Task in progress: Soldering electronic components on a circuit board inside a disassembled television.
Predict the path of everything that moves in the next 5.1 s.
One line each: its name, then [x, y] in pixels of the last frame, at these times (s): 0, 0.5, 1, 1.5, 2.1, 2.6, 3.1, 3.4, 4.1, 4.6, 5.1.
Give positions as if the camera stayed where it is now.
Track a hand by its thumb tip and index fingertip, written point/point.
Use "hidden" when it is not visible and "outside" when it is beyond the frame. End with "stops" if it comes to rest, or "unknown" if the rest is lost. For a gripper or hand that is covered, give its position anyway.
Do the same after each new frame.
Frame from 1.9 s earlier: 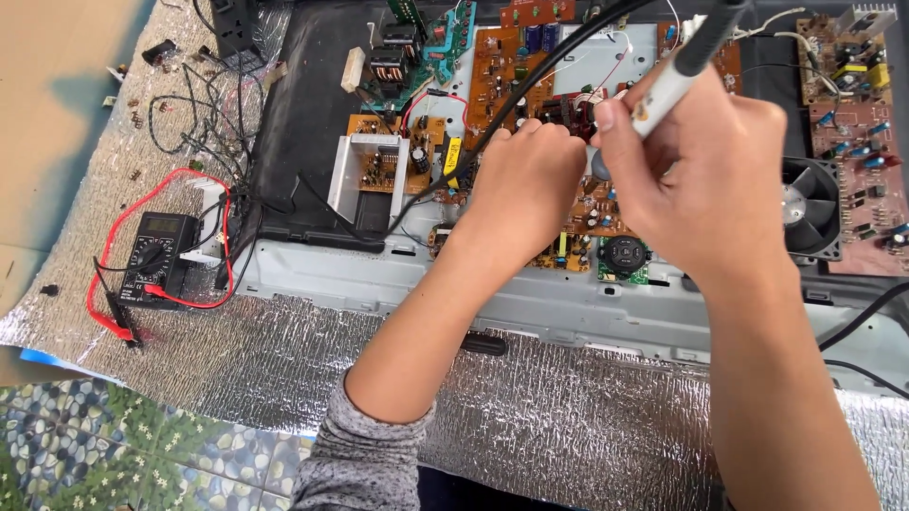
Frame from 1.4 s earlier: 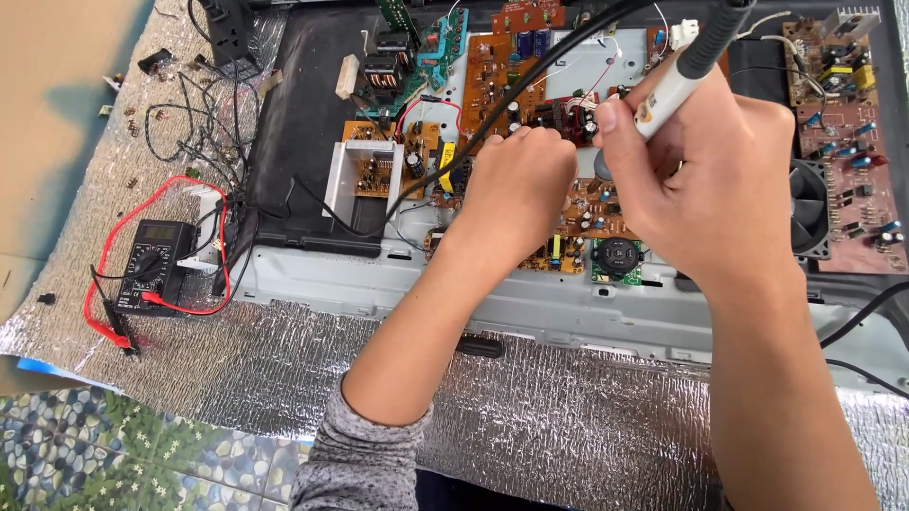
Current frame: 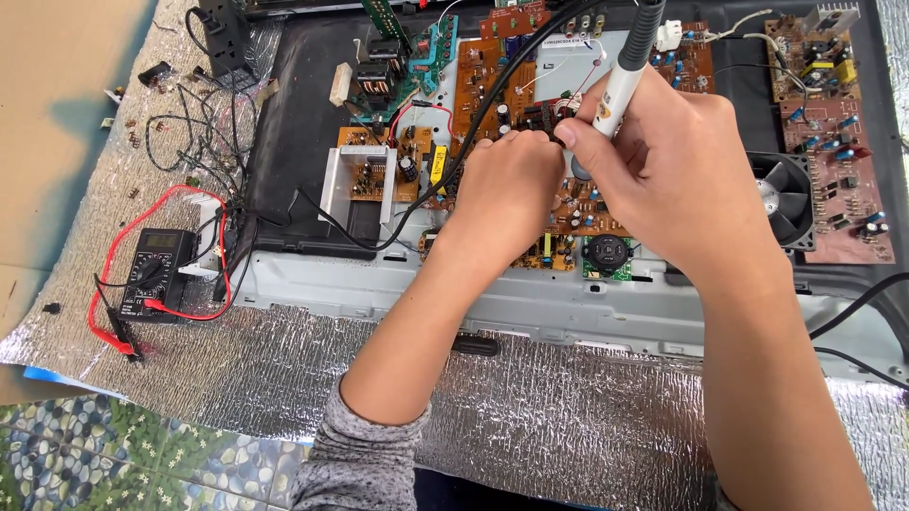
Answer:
white and grey soldering iron: [616, 97] [614, 100] [616, 98] [614, 100] [614, 100] [615, 101] [612, 121] [622, 114] [614, 120] [611, 118] [608, 123]
right hand: [572, 131]/[590, 121] [570, 135]/[589, 131] [570, 137]/[589, 131] [569, 138]/[587, 130] [570, 139]/[589, 133] [572, 138]/[592, 133] [567, 149]/[587, 145] [579, 141]/[600, 140] [569, 147]/[593, 145] stops

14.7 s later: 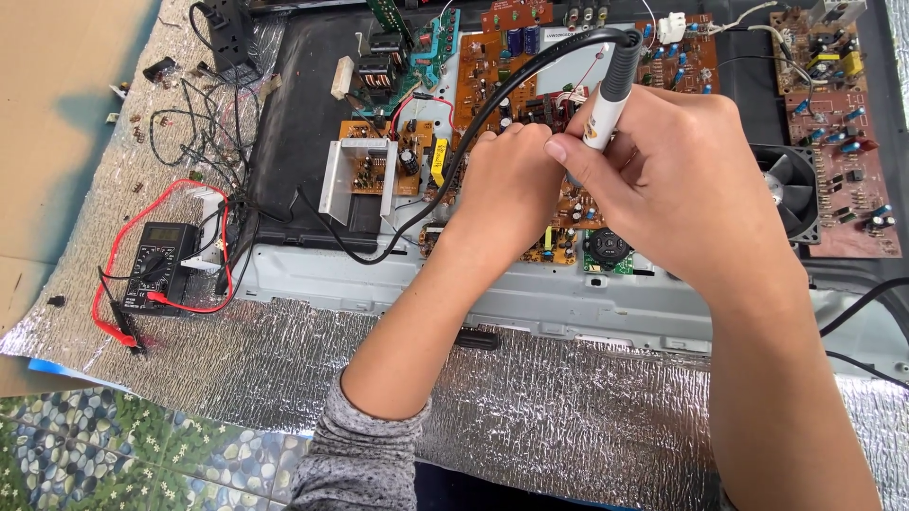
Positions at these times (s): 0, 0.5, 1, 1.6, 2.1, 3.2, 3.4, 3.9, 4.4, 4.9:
white and grey soldering iron: [604, 119] [605, 120] [603, 120] [603, 120] [603, 122] [613, 117] stops

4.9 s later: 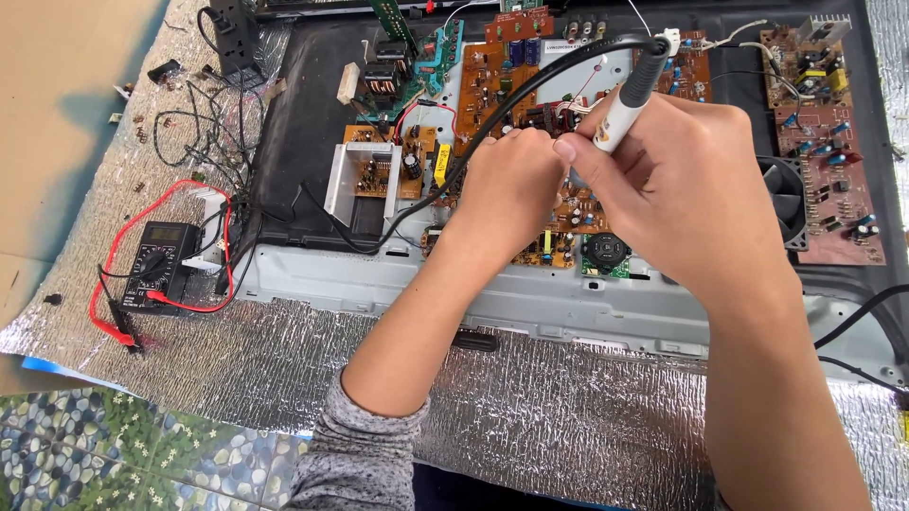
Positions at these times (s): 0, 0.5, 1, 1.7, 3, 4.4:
white and grey soldering iron: [618, 121] [621, 121] [621, 119] [616, 120] [655, 124] [633, 130]
left hand: [541, 174]/[538, 185] [544, 178]/[538, 185] [547, 181]/[542, 180] [547, 175]/[541, 184] [550, 205]/[546, 208] [559, 204]/[560, 180]
right hand: [572, 148]/[590, 143] [579, 149]/[598, 147] [581, 145]/[593, 142] [576, 148]/[592, 149] [639, 157]/[646, 130] [605, 155]/[643, 154]

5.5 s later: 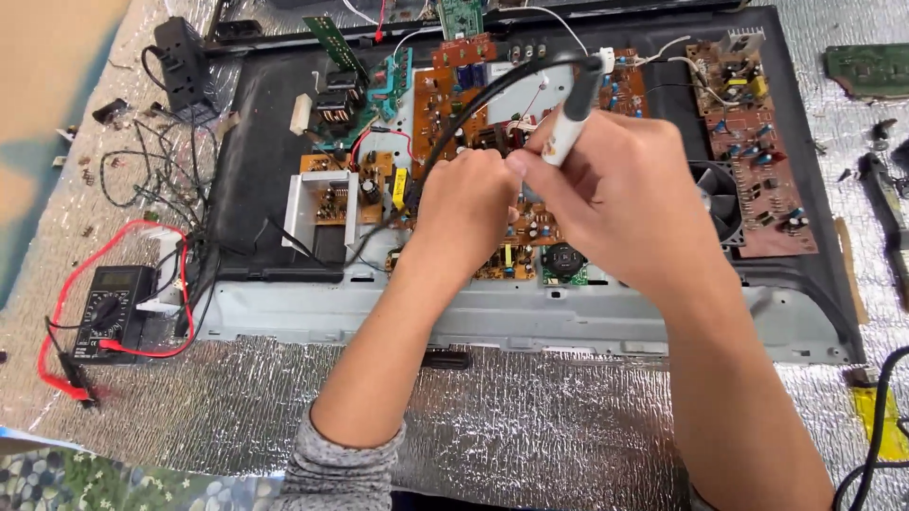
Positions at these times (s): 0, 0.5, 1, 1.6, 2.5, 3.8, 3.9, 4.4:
white and grey soldering iron: [564, 136] [559, 134] [577, 129] [593, 125] [560, 119] [572, 116] [624, 102] [658, 91]
right hand: [521, 163]/[536, 161] [517, 162]/[537, 164] [545, 156]/[557, 154] [544, 155]/[558, 154] [521, 148]/[537, 149] [530, 143]/[543, 148] [560, 132]/[574, 127] [625, 103]/[628, 83]

